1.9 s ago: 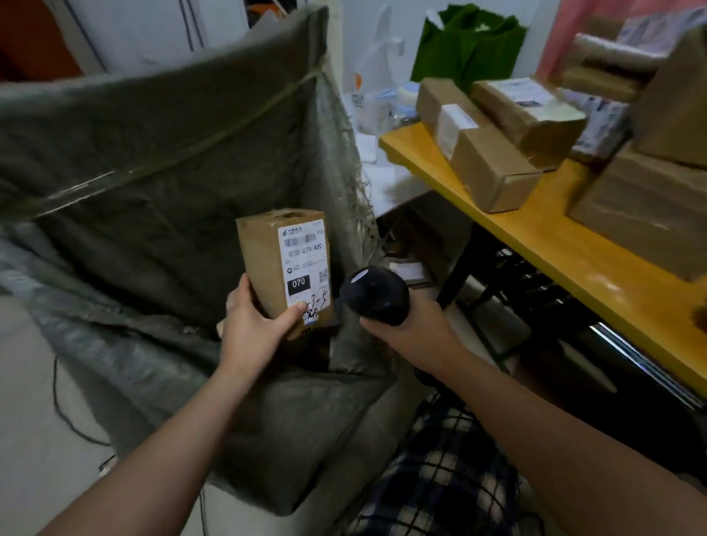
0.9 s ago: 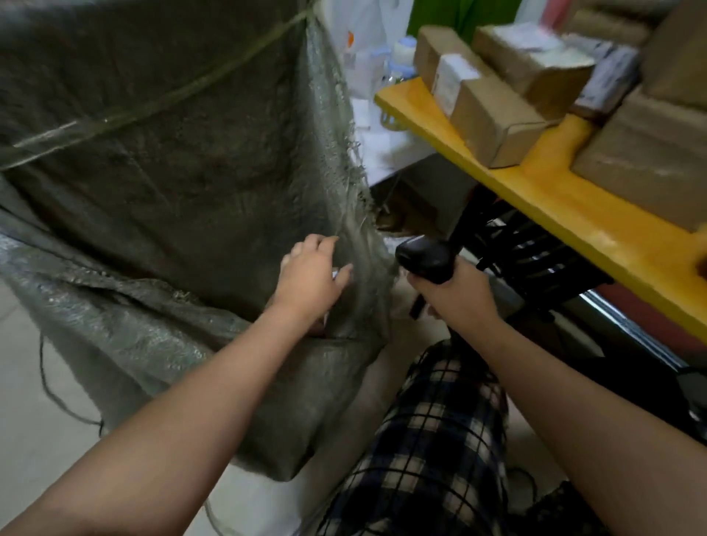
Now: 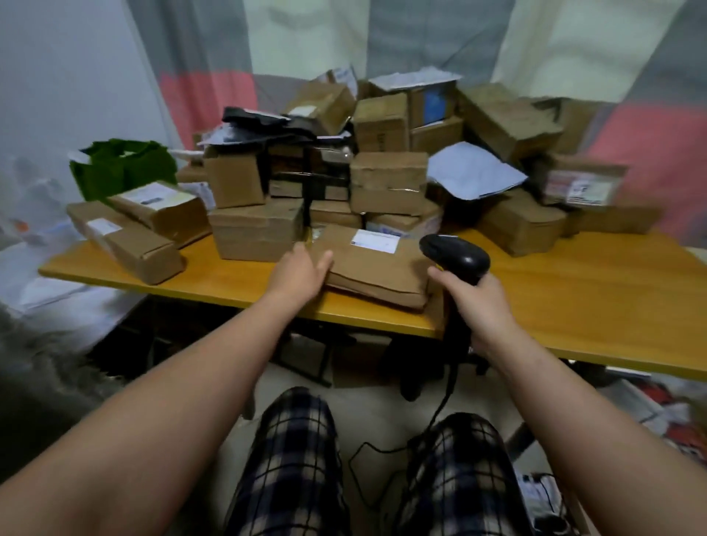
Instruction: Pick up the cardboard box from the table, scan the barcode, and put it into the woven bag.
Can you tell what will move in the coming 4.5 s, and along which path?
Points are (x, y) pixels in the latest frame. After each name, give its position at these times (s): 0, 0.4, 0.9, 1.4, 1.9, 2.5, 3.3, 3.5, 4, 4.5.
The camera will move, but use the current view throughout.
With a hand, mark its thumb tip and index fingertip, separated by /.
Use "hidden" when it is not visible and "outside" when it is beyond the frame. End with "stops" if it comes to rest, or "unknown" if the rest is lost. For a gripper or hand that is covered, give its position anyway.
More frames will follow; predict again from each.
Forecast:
black barcode scanner: (456, 265) (470, 263) (461, 260) (463, 252) (395, 296) (389, 287) (291, 290) (165, 336) (27, 437) (43, 476)
wide flat cardboard box: (372, 263) (357, 260) (344, 270) (346, 250) (323, 221) (323, 220) (209, 234) (47, 313) outside outside
left hand: (332, 252)/(306, 248) (295, 283)/(285, 260) (258, 217)/(277, 242) (298, 267)/(279, 247) (282, 257)/(257, 229) (284, 249)/(258, 220) (182, 305)/(158, 278) (31, 397)/outside outside outside
right hand: (428, 265)/(441, 250) (437, 265)/(447, 249) (432, 256)/(431, 251) (422, 267)/(436, 247) (367, 313)/(376, 313) (363, 304)/(371, 306) (268, 321)/(274, 298) (150, 377)/(154, 357) (12, 467)/(45, 451) (30, 505)/(62, 483)

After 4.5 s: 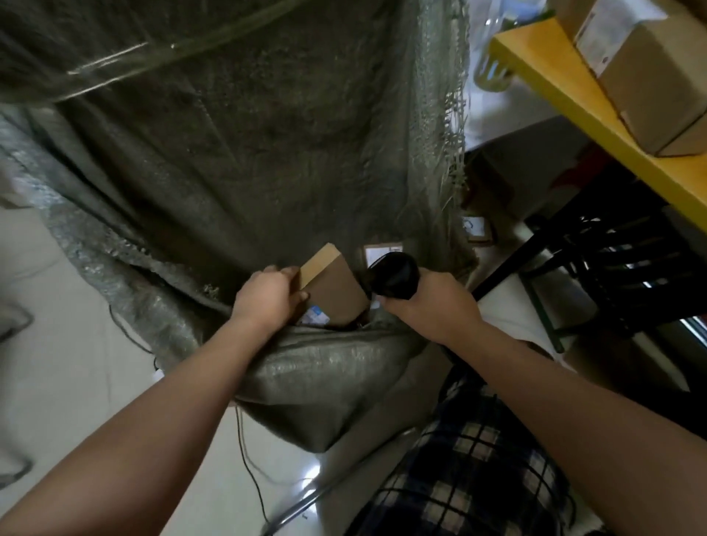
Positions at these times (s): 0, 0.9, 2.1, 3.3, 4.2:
black barcode scanner: (393, 276) outside outside outside (474, 271)
wide flat cardboard box: (331, 287) (401, 353) hidden hidden hidden
small flat cardboard box: outside outside outside hidden (357, 238)
left hand: (304, 289)/(296, 266) outside outside outside (326, 266)/(317, 252)
right hand: (378, 293)/(400, 294) outside outside outside (454, 294)/(483, 282)

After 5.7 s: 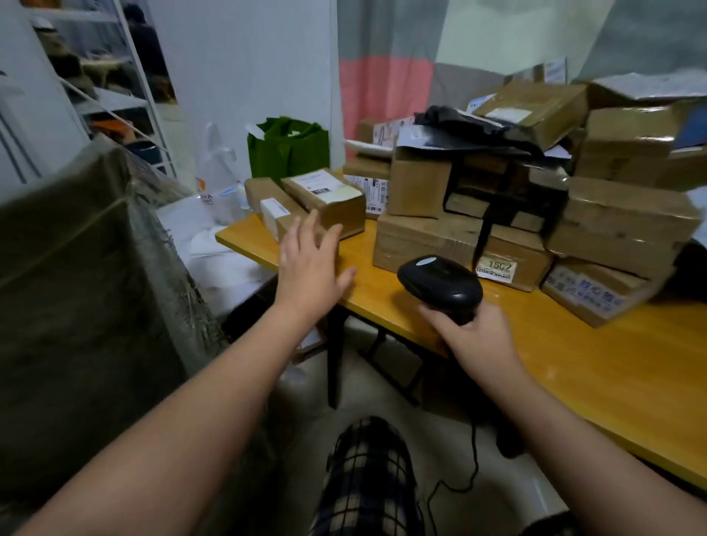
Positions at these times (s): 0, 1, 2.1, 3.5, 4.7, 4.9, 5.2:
black barcode scanner: (443, 288) (393, 274) (666, 329) (618, 405) (243, 383) (196, 396) (222, 386)
long narrow cardboard box: (277, 210) (324, 262) (517, 275) (514, 298) (157, 380) (90, 402) (144, 379)
left hand: (354, 263)/(335, 220) (350, 300)/(358, 263) (557, 275)/(474, 228) (441, 311)/(415, 294) outside outside (138, 395)/(96, 378)
right hand: (418, 306)/(428, 303) (374, 309)/(390, 271) (609, 394)/(644, 304) (580, 412)/(585, 409) (231, 416)/(236, 400) (182, 423)/(196, 408) (202, 409)/(225, 385)

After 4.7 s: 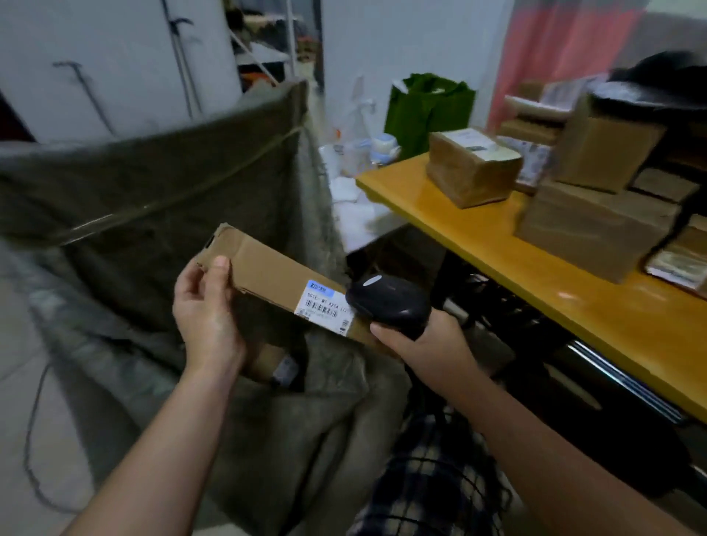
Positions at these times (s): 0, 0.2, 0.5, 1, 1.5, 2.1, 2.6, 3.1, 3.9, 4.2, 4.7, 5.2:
black barcode scanner: (390, 305) (338, 308) (348, 311) (372, 307) (512, 275) (596, 212) (525, 183) (657, 281) outside outside outside (369, 313)
long narrow cardboard box: (298, 290) (242, 289) (275, 285) hidden hidden hidden hidden hidden hidden hidden hidden hidden
taped cardboard box with 102 label: (474, 166) (474, 166) (474, 166) (474, 166) (474, 166) (473, 170) (447, 203) (531, 237) (668, 277) (666, 274) (606, 283) (301, 308)
left hand: (217, 259)/(208, 255) (200, 265)/(163, 253) (282, 298)/(255, 275) (306, 316)/(293, 300) (446, 253)/(437, 228) (500, 173)/(493, 156) (449, 180)/(432, 184) (515, 254)/(480, 216) (669, 304)/(608, 240) (665, 299)/(606, 236) (607, 307)/(548, 238) (309, 320)/(266, 297)
right hand: (373, 331)/(384, 318) (324, 326)/(335, 318) (332, 323)/(349, 312) (357, 318)/(365, 320) (485, 284)/(495, 285) (563, 214)/(571, 210) (502, 183)/(506, 179) (603, 285)/(635, 272) outside outside (697, 359)/(706, 363) (357, 335)/(365, 326)

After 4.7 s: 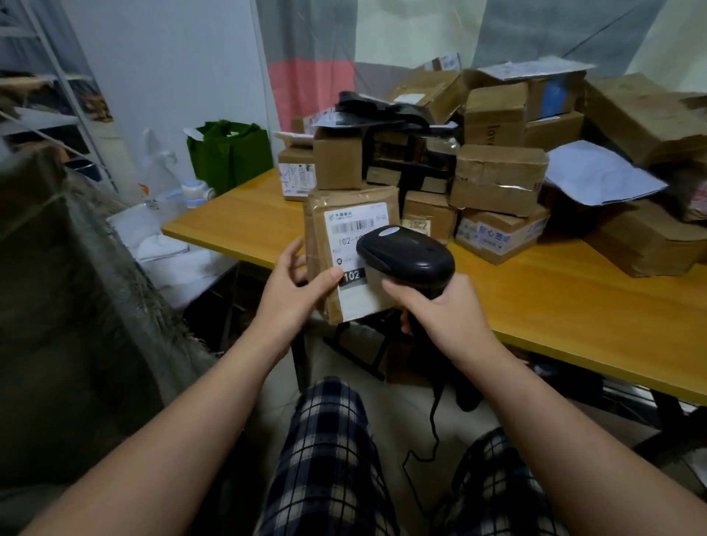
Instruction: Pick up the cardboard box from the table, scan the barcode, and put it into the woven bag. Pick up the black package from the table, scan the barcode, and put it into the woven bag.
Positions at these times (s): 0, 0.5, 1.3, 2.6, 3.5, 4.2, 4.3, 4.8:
black barcode scanner: (408, 261) (188, 349) (210, 344) (463, 131) (467, 112) (615, 264) (590, 280) (602, 289)
taped cardboard box with 102 label: (352, 253) (120, 377) hidden hidden hidden hidden hidden hidden
black plastic package: (382, 111) hidden hidden (394, 109) (422, 26) (484, 268) (487, 266) (502, 287)
white plastic package: hidden hidden hidden hidden outside (493, 273) (628, 315) (628, 315)
left hand: (342, 269)/(303, 233) (119, 384)/(65, 383) (169, 372)/(140, 367) (377, 117)/(383, 97) (387, 23)/(390, 15) (494, 313)/(508, 300) (529, 318)/(524, 293) (493, 327)/(497, 294)
right hand: (383, 282)/(387, 283) (178, 375)/(188, 364) (202, 361)/(210, 360) (438, 139)/(444, 142) (460, 100)/(442, 111) (569, 280)/(579, 271) (558, 300)/(559, 289) (557, 314)/(585, 289)

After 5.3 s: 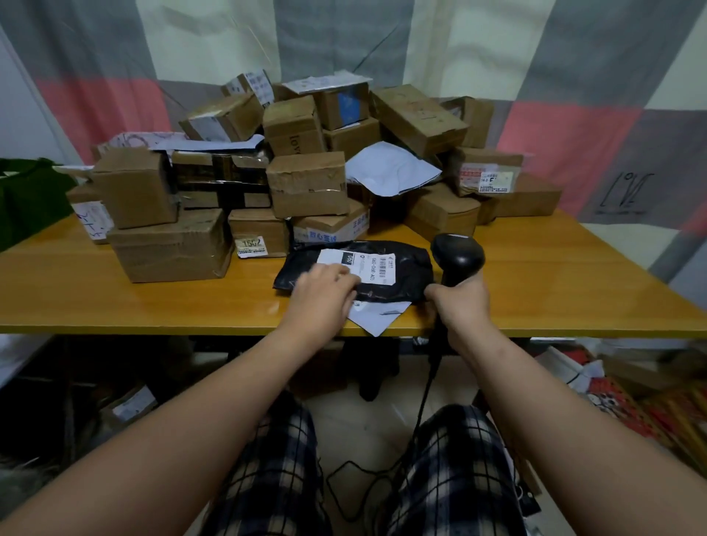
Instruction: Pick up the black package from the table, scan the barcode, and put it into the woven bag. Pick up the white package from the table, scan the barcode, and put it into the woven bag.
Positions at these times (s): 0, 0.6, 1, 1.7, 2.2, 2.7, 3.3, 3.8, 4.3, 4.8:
black barcode scanner: (456, 260) (428, 212) (340, 141) (346, 198) (316, 236) (301, 241) (90, 325) outside outside (24, 445)
black plastic package: (356, 270) (347, 257) (298, 251) (258, 237) (245, 237) (243, 238) outside outside outside hidden
left hand: (357, 288)/(359, 269) (328, 297)/(327, 264) (309, 225)/(275, 188) (228, 211)/(232, 221) (216, 222)/(221, 222) (210, 225)/(216, 222) outside outside outside outside
right hand: (423, 291)/(439, 270) (395, 248)/(397, 227) (321, 191)/(315, 159) (312, 212)/(324, 227) (288, 250)/(301, 277) (279, 255)/(289, 278) (73, 364)/(65, 353) outside outside (6, 479)/(32, 474)

